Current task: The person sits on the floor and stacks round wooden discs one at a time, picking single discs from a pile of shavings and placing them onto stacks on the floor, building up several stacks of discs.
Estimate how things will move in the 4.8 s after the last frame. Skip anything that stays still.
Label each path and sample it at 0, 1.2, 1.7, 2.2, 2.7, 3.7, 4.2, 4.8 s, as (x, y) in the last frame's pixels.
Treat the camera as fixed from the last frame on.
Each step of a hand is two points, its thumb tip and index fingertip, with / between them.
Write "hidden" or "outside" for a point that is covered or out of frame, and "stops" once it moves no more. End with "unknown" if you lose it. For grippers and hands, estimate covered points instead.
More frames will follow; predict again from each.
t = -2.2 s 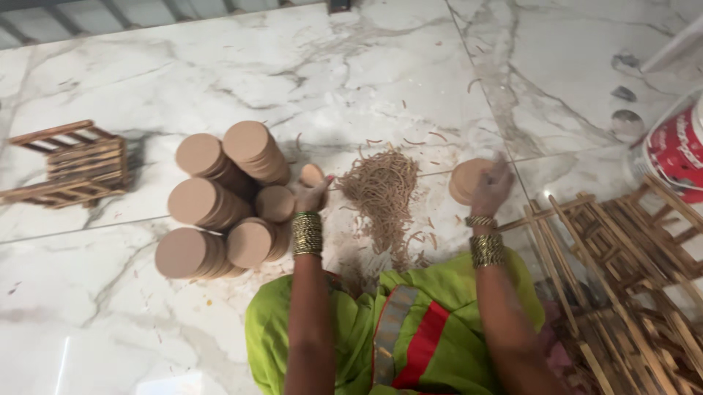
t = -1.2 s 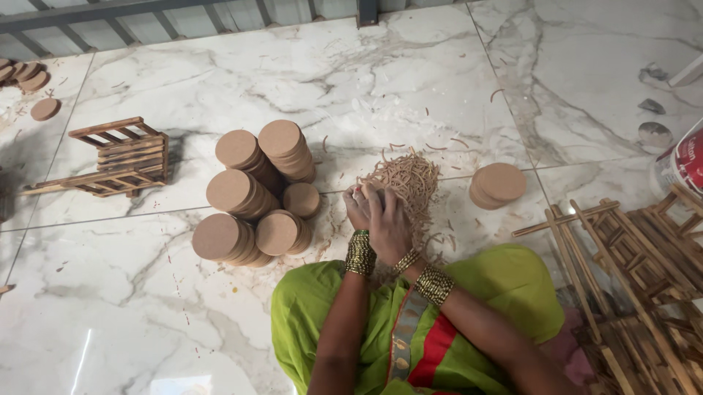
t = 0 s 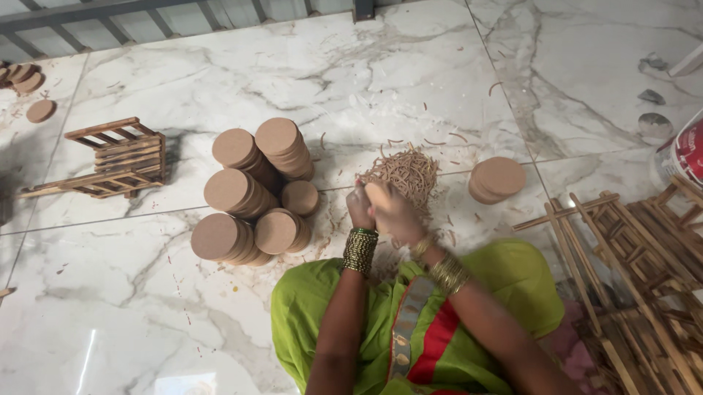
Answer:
round wooden disc: (378, 195) (509, 177) stops
round wooden disc: (299, 196) (296, 194) (326, 183) (362, 206) (365, 198) (372, 191) (392, 209) (364, 221)
left hand: (356, 175)/(378, 187) (317, 182)/(286, 174) (351, 177)/(312, 167) (369, 179)/(373, 180) (360, 177)/(373, 179) (368, 179)/(371, 180) (350, 182)/(379, 172) (344, 195)/(356, 179)
right hand: (370, 204)/(374, 179) (512, 178)/(535, 159) (511, 170)/(532, 151) (352, 213)/(352, 180) (361, 200)/(359, 178) (374, 192)/(375, 166) (396, 171)/(391, 151) (360, 229)/(356, 209)

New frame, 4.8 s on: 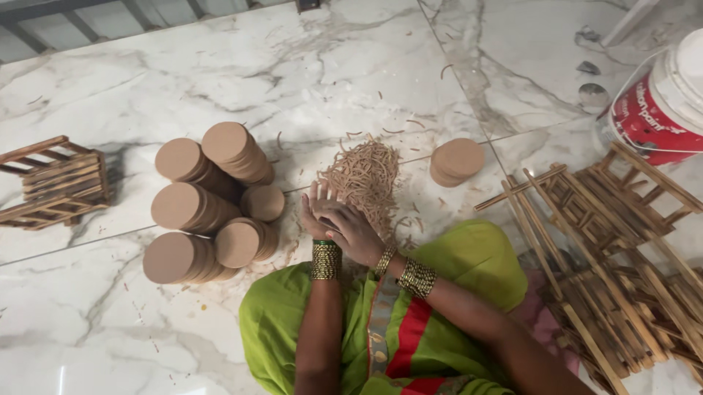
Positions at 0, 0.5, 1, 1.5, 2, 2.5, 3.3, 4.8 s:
round wooden disc: (328, 221) (365, 193) (468, 156) (464, 155) (464, 155) (464, 155) (464, 155) hidden
round wooden disc: (264, 202) (264, 202) (257, 199) (264, 199) (301, 208) (329, 189) (333, 189) (468, 153)
left hand: (307, 195)/(319, 176) (352, 193)/(342, 166) (279, 187)/(258, 185) (280, 197)/(253, 181) (288, 185)/(280, 185) (308, 181)/(313, 177) (313, 175)/(324, 169) (326, 188)/(324, 182)
right hand: (326, 229)/(320, 208) (381, 189)/(382, 174) (478, 153)/(501, 141) (489, 159)/(515, 143) (440, 154)/(452, 137) (337, 195)/(338, 167) (323, 191)/(318, 164) (486, 146)/(504, 136)

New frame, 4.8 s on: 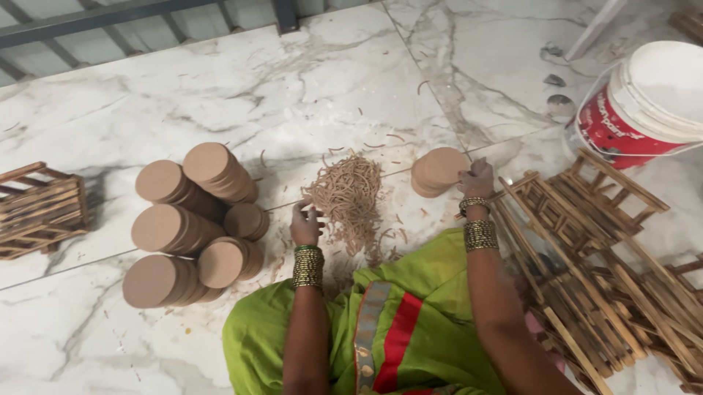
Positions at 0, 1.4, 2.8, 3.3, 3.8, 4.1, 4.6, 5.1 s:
round wooden disc: (244, 219) (249, 218) (320, 211) (345, 221) (456, 167) (445, 167) stops
round wooden disc: hidden hidden (245, 219) (245, 219) (245, 219) (245, 219) (246, 220) (291, 191)
small flat scraper: hidden (383, 203) hidden hidden hidden hidden (497, 179) hidden
left hand: (311, 204)/(309, 198) (280, 199)/(243, 195) (296, 199)/(301, 192) (313, 198)/(317, 191) (283, 200)/(277, 199) (258, 211)/(252, 211) (244, 203)/(237, 204) (284, 178)/(290, 174)
right hand: (462, 158)/(478, 148) (382, 215)/(379, 192) (312, 217)/(309, 186) (345, 212)/(337, 188) (465, 166)/(482, 153) (456, 162)/(475, 146) (495, 172)/(507, 154) (403, 173)/(406, 161)

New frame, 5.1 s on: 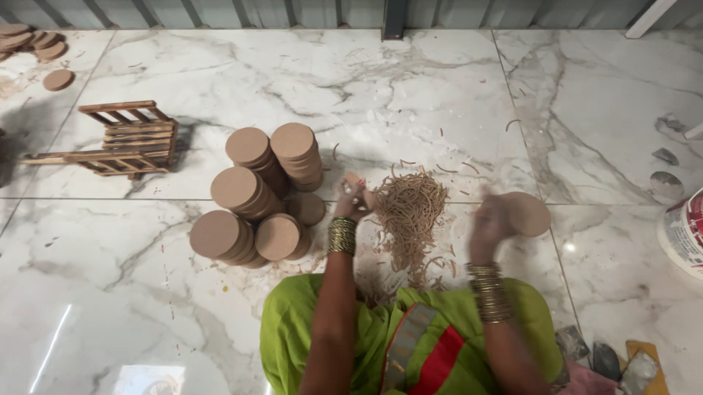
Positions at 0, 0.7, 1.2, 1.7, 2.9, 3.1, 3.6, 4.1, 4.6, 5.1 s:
round wooden disc: (358, 191) (366, 214) (397, 215) (544, 216) (534, 212) (534, 212) (534, 212) (534, 212) (534, 212) hidden
round wooden disc: (306, 208) (306, 208) (306, 208) (306, 208) (315, 215) (340, 197) (373, 220) (373, 224) (386, 219) (564, 220)
left hand: (355, 176)/(360, 174) (384, 197)/(379, 195) (364, 199)/(378, 198) (354, 203)/(354, 199) (332, 205)/(312, 194) (354, 193)/(334, 185) (381, 194)/(381, 193) (369, 197)/(377, 195) (371, 198)/(379, 202) (363, 204)/(362, 200)
right hand: (478, 207)/(483, 196) (359, 214)/(365, 189) (406, 204)/(415, 183) (548, 216)/(571, 211) (571, 235)/(590, 220) (519, 210)/(527, 200) (367, 232)/(372, 205) (370, 235)/(368, 211) (389, 219)/(405, 190) (564, 224)/(599, 210)

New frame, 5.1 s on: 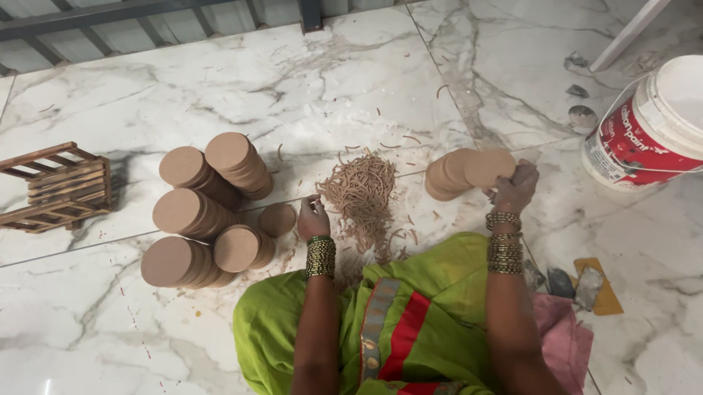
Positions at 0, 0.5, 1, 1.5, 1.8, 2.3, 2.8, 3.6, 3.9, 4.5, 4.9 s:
round wooden disc: (490, 168) (468, 167) (468, 167) (468, 167) (468, 167) (468, 167) (468, 167) (468, 167) hidden hidden hidden
round wooden disc: (277, 219) (277, 219) (277, 219) (274, 219) (274, 219) (302, 186) (330, 200) (364, 193) (484, 169) (476, 166) (476, 166)
left hand: (316, 197)/(315, 194) (267, 238)/(234, 206) (271, 219)/(254, 201) (284, 206)/(270, 194) (280, 203)/(266, 196) (303, 170)/(294, 170) (318, 191)/(334, 190) (350, 198)/(357, 196) (345, 204)/(350, 201) (359, 214)/(360, 212) (366, 218)/(368, 216)
right hand: (496, 172)/(522, 152) (487, 160)/(503, 144) (481, 165)/(494, 146) (384, 215)/(376, 197) (384, 216)/(375, 200) (380, 207)/(376, 190) (328, 205)/(330, 177) (358, 189)/(372, 161) (485, 156)/(506, 140) (516, 164)/(520, 167) (457, 191)/(443, 190)

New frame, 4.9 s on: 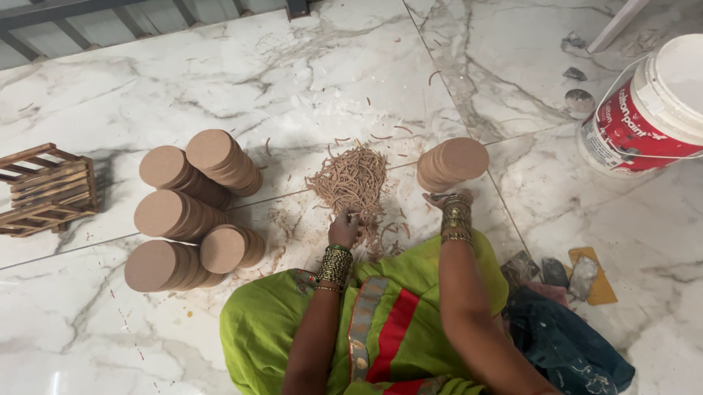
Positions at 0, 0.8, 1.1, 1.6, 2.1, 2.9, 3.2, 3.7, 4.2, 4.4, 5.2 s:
round wooden disc: (222, 250) (222, 250) (222, 250) (222, 250) (222, 250) (218, 250) (225, 247) (224, 233) (303, 217) (297, 210) (344, 204)
small flat scraper: hidden hidden (415, 191) (455, 173) (506, 151) (387, 237) (349, 265) hidden hidden hidden hidden
left hand: (359, 211)/(360, 208) (353, 214)/(355, 211) (358, 217)/(360, 213) (372, 208)/(373, 204) (441, 145)/(447, 146) (270, 239)/(242, 199) (258, 263)/(231, 207) (260, 235)/(223, 200) (278, 199)/(301, 192) (292, 195)/(309, 183) (325, 200)/(326, 196)
right hand: (450, 181)/(436, 180) (404, 176)/(405, 157) (417, 181)/(416, 165) (445, 154)/(448, 136) (496, 139)/(499, 130) (375, 205)/(370, 205) (345, 259)/(351, 254) (346, 174)/(354, 164) (322, 181)/(319, 179) (293, 218)/(307, 187) (341, 196)/(346, 166)

